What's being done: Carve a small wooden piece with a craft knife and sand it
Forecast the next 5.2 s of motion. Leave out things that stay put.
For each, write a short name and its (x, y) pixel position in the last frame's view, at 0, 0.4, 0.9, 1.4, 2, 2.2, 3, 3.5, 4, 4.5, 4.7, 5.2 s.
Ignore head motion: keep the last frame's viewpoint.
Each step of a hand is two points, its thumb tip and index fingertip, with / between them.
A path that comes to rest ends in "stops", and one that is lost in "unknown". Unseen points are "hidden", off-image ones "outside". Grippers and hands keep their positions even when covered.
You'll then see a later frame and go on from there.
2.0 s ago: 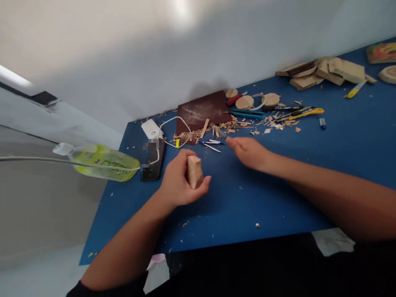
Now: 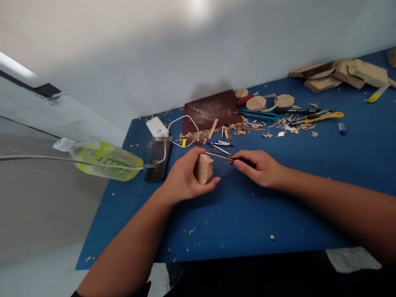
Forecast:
craft knife with dark blade: (232, 159) (234, 163) (232, 164) (232, 166) (232, 175) (232, 175) (229, 172) (230, 170) (229, 168) (235, 147) (230, 167) (229, 166)
right hand: (234, 164)/(230, 165) (232, 170)/(231, 169) (230, 172)/(234, 168) (231, 174)/(235, 170) (235, 178)/(239, 176) (234, 180)/(237, 175) (232, 178)/(229, 177) (232, 176)/(230, 176) (233, 173)/(227, 173) (237, 152)/(236, 159) (234, 172)/(226, 170) (233, 171)/(226, 171)

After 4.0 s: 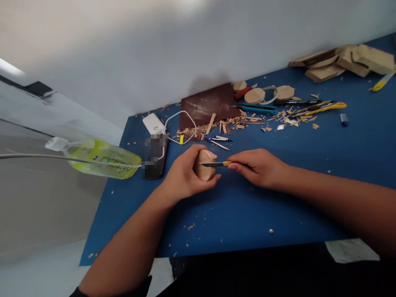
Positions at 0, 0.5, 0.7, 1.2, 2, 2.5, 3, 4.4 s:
round wooden piece: (205, 165) (200, 162) (203, 162) (206, 164) (204, 161) (207, 164) (198, 158) (207, 163)
craft knife with dark blade: (227, 163) (233, 143) (228, 162) (227, 162) (228, 160) (227, 161) (232, 146) (227, 162)
left hand: (219, 177)/(210, 154) (217, 171)/(203, 151) (218, 172)/(206, 151) (218, 173)/(207, 151) (216, 169)/(204, 149) (218, 172)/(209, 153) (214, 166)/(199, 147) (222, 176)/(210, 155)
right hand: (230, 169)/(224, 169) (235, 148)/(233, 154) (231, 168)/(223, 166) (231, 166)/(224, 167) (230, 165)/(224, 165) (230, 165)/(225, 167) (235, 148)/(234, 154) (229, 170)/(226, 170)

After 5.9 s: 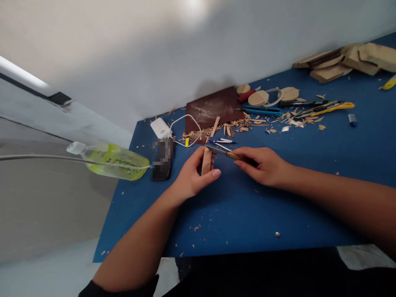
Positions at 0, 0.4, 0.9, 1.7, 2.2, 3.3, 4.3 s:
round wooden piece: (207, 161) (211, 166) (211, 166) (214, 168) (216, 166) (217, 170) (215, 170)
craft knife with dark blade: (231, 155) (230, 164) (231, 163) (232, 162) (231, 160) (233, 165) (232, 166)
left hand: (221, 172)/(216, 156) (227, 179)/(216, 156) (227, 178)/(216, 155) (228, 185)/(221, 157) (230, 180)/(218, 154) (231, 186)/(223, 158) (228, 182)/(217, 159)
right hand: (236, 165)/(229, 160) (233, 172)/(231, 172) (233, 169)/(238, 173) (233, 167)/(239, 176) (232, 165)/(239, 175) (233, 173)/(244, 176) (232, 170)/(242, 174)

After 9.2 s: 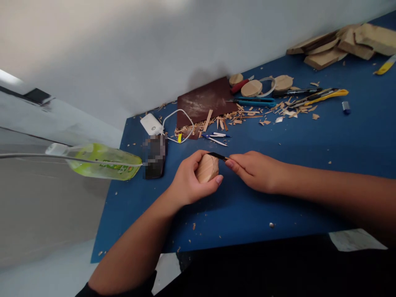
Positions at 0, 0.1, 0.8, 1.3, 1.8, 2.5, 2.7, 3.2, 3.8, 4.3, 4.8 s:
left hand: (223, 178)/(215, 159) (223, 178)/(216, 162) (225, 175)/(209, 156) (225, 176)/(215, 163) (225, 176)/(213, 162) (222, 176)/(209, 156) (222, 173)/(207, 154) (220, 172)/(205, 152) (222, 173)/(208, 154) stops
right hand: (224, 164)/(234, 173) (224, 163)/(234, 172) (224, 163)/(232, 175) (224, 164)/(234, 176) (224, 164)/(233, 176) (224, 164)/(232, 176) (224, 164)/(231, 176) (221, 163)/(231, 178) (225, 162)/(227, 169) (223, 170)/(235, 177) (223, 167)/(233, 174)

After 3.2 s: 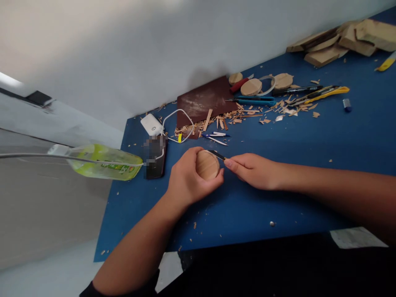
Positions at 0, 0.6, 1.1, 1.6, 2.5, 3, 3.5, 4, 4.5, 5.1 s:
round wooden piece: (207, 165) (205, 164) (207, 166) (207, 165) (200, 158) (210, 157) (213, 155) (213, 154) (213, 153) (213, 148)
craft knife with dark blade: (226, 159) (225, 155) (225, 164) (225, 162) (230, 146) (232, 146) (233, 143) stops
left hand: (220, 171)/(205, 152) (222, 172)/(208, 154) (224, 177)/(211, 155) (223, 177)/(210, 156) (218, 165)/(202, 149) (205, 161)/(210, 149) (203, 159)/(210, 146) (200, 159)/(210, 145) (201, 158)/(208, 143) (199, 151)/(203, 140)
right hand: (221, 162)/(231, 177) (225, 161)/(227, 168) (223, 169)/(235, 176) (223, 166)/(233, 173) (226, 154)/(236, 159) (226, 157)/(231, 161) (225, 153)/(228, 157) (225, 151)/(228, 155) stops

